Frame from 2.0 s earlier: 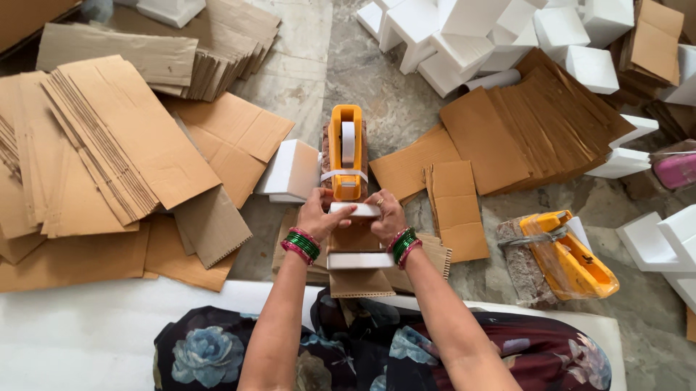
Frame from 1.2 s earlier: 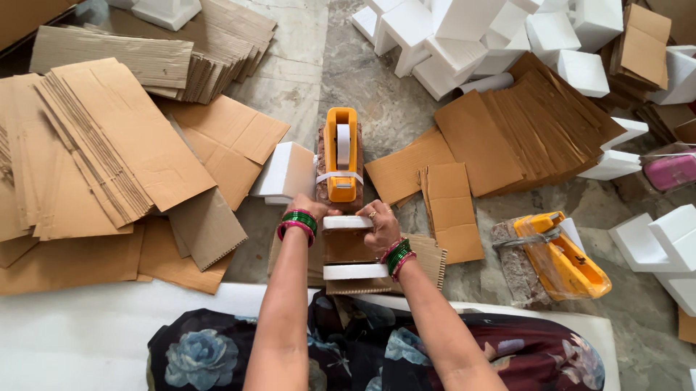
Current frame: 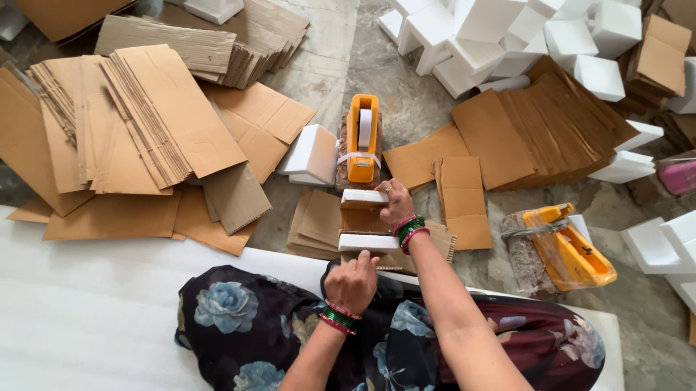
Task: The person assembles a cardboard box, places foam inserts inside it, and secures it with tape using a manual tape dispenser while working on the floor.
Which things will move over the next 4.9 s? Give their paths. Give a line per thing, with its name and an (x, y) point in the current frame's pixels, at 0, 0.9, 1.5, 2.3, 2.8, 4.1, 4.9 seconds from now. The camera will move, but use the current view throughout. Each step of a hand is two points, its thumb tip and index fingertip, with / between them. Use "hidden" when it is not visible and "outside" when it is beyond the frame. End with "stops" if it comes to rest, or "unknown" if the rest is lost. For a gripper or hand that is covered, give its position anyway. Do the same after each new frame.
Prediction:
U-shaped foam insert with cardboard lining: (367, 220) (352, 217) (347, 214) (348, 213) (347, 219) (365, 220) (364, 216)
left hand: (376, 258)/(366, 250) (331, 198)/(345, 176) (340, 193)/(347, 186) (343, 194)/(349, 185) (336, 197)/(345, 186) (361, 197)/(366, 187) (362, 148)/(359, 153)
right hand: (380, 205)/(378, 192) (398, 221)/(403, 218) (368, 153)/(370, 155) (361, 210)/(364, 212) (377, 187)/(371, 179) (373, 211)/(368, 187) (375, 202)/(373, 187)

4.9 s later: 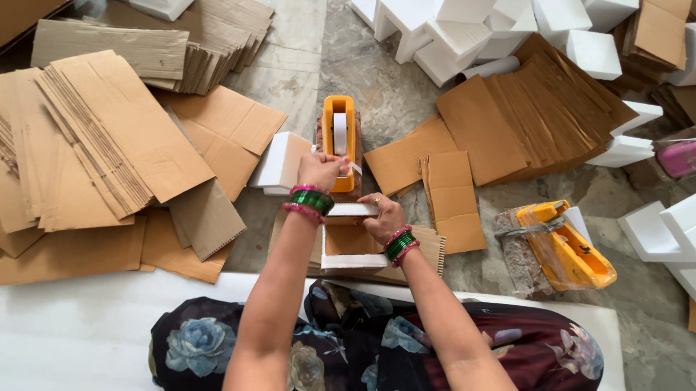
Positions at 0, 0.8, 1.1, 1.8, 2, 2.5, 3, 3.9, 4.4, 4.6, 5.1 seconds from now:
left hand: (345, 161)/(343, 165) (341, 226)/(330, 231) (354, 218)/(329, 192) (346, 204)/(331, 204) (339, 207)/(327, 206) (315, 262)/(309, 259) (345, 267)/(301, 239) (338, 267)/(310, 243) (333, 244)/(308, 210) (342, 219)/(308, 197) (351, 157)/(346, 161)
right hand: (363, 218)/(360, 203) (371, 219)/(363, 202) (373, 218)/(363, 204) (374, 227)/(361, 209) (376, 226)/(362, 208) (376, 223)/(365, 207) (367, 275)/(392, 257) (367, 224)/(371, 204) (365, 225)/(366, 202) stops

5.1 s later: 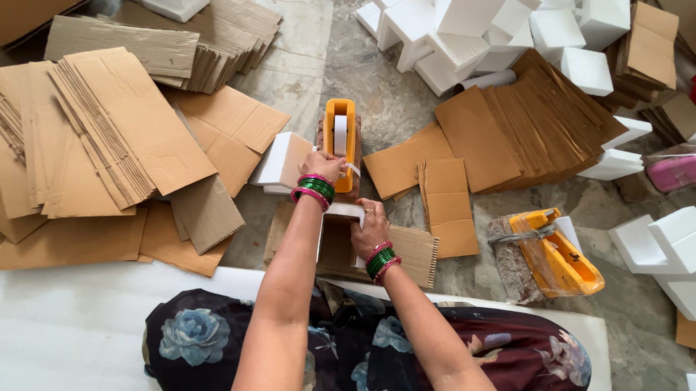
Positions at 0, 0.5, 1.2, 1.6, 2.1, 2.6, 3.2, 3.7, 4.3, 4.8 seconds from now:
U-shaped foam insert with cardboard lining: (340, 232) (328, 240) (324, 237) (328, 234) (332, 235) (349, 235) (349, 243) (329, 254) (328, 252) (334, 257)
left hand: (345, 160)/(340, 164) (343, 236)/(341, 235) (337, 231)/(334, 228) (345, 222)/(340, 215) (348, 248)/(341, 244) (349, 254)/(350, 248) (336, 201)/(327, 205) (342, 193)/(338, 196) (334, 219)/(317, 210) (313, 198)/(306, 199)
right hand: (354, 224)/(359, 202) (348, 229)/(353, 205) (350, 228)/(351, 204) (352, 226)/(354, 201) (353, 225)/(353, 202) (357, 230)/(357, 206) (352, 230)/(351, 209) (350, 240)/(350, 217) (349, 245)/(348, 222) (355, 244)/(354, 221)

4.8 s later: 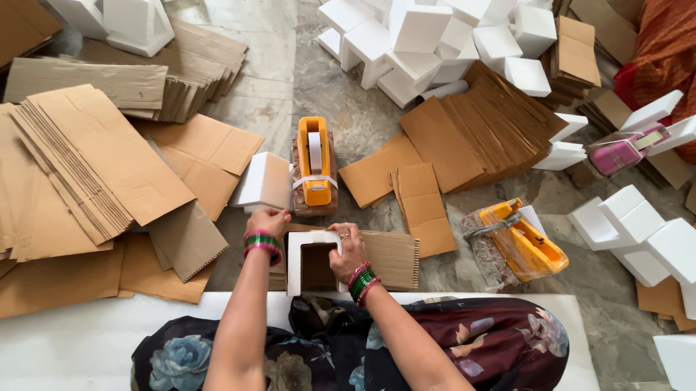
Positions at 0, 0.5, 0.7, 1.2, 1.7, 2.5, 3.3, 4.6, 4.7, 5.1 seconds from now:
U-shaped foam insert with cardboard lining: (316, 262) (341, 245) (381, 238) outside hidden hidden hidden hidden hidden hidden
white U-shaped foam insert: (418, 26) (418, 26) (418, 26) (418, 26) (418, 26) (418, 26) (418, 26) (391, 40) (390, 51) (378, 221)
white U-shaped foam insert: (408, 78) (408, 78) (408, 78) (408, 78) (408, 78) (408, 78) (408, 78) (408, 78) (408, 78) (380, 72)
left hand: (289, 212)/(282, 215) (266, 278)/(262, 277) (266, 273)/(262, 273) (287, 275)/(284, 273) (294, 314)/(291, 307) (302, 327)/(293, 310) (322, 280)/(321, 272) unknown
right hand: (335, 249)/(332, 228) (352, 232)/(359, 207) (400, 225)/(404, 207) (689, 381)/(692, 384) outside (342, 324)/(322, 312) (329, 332)/(320, 316) (400, 60)/(399, 41) (405, 68)/(399, 66) (429, 168)/(413, 142)

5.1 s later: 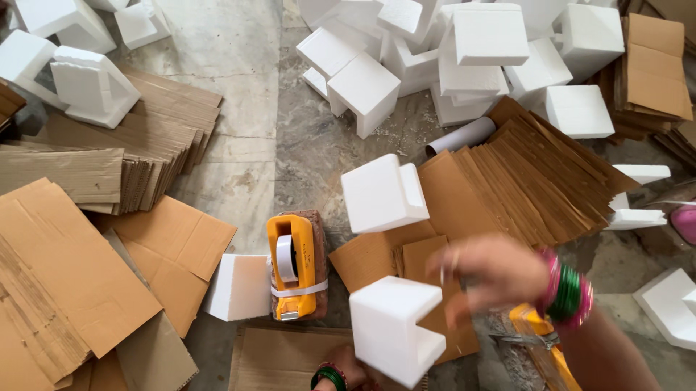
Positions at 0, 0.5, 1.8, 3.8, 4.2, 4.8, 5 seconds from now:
white U-shaped foam insert: (395, 328) (411, 328) stops
white U-shaped foam insert: (383, 193) (374, 268) stops
white U-shaped foam insert: (470, 79) (470, 79) (473, 87) hidden (547, 330) stops
white U-shaped foam insert: (363, 93) (363, 93) (363, 93) (357, 100) (353, 127) (318, 146) (318, 146)
white U-shaped foam insert: (413, 65) (413, 65) (413, 65) (402, 64) (409, 114) (386, 147) (382, 162)
left hand: (368, 385)/(361, 379) (367, 368)/(367, 358) (373, 372)/(366, 364) unknown
right hand: (458, 320)/(436, 271) (472, 101)/(499, 39) (484, 99)/(487, 116) (350, 126)/(376, 73) (355, 167)/(386, 136) (379, 181)/(384, 122) (394, 182)/(394, 129)

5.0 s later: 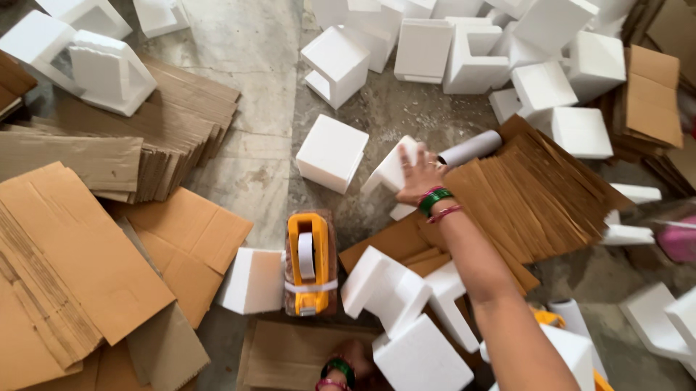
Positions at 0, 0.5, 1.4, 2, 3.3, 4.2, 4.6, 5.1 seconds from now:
white U-shaped foam insert: (421, 356) (421, 356) (421, 356) (421, 356) (421, 356) (421, 356) (460, 319) (459, 356)
white U-shaped foam insert: (454, 303) (454, 303) (454, 303) (454, 303) (454, 303) (454, 303) (502, 270) (510, 323)
white U-shaped foam insert: (560, 358) (560, 358) (560, 358) (560, 358) (560, 358) (560, 358) (547, 350) outside
white U-shaped foam insert: (396, 174) (562, 290) outside outside outside (227, 370) (221, 372) (228, 377)
left hand: (377, 375)/(368, 375) (379, 345)/(363, 338) outside outside (319, 389)/(325, 366) outside outside outside
right hand: (403, 193)/(407, 141) (599, 320)/(594, 274) outside outside outside (341, 365)/(348, 340) (409, 347)/(422, 319) outside

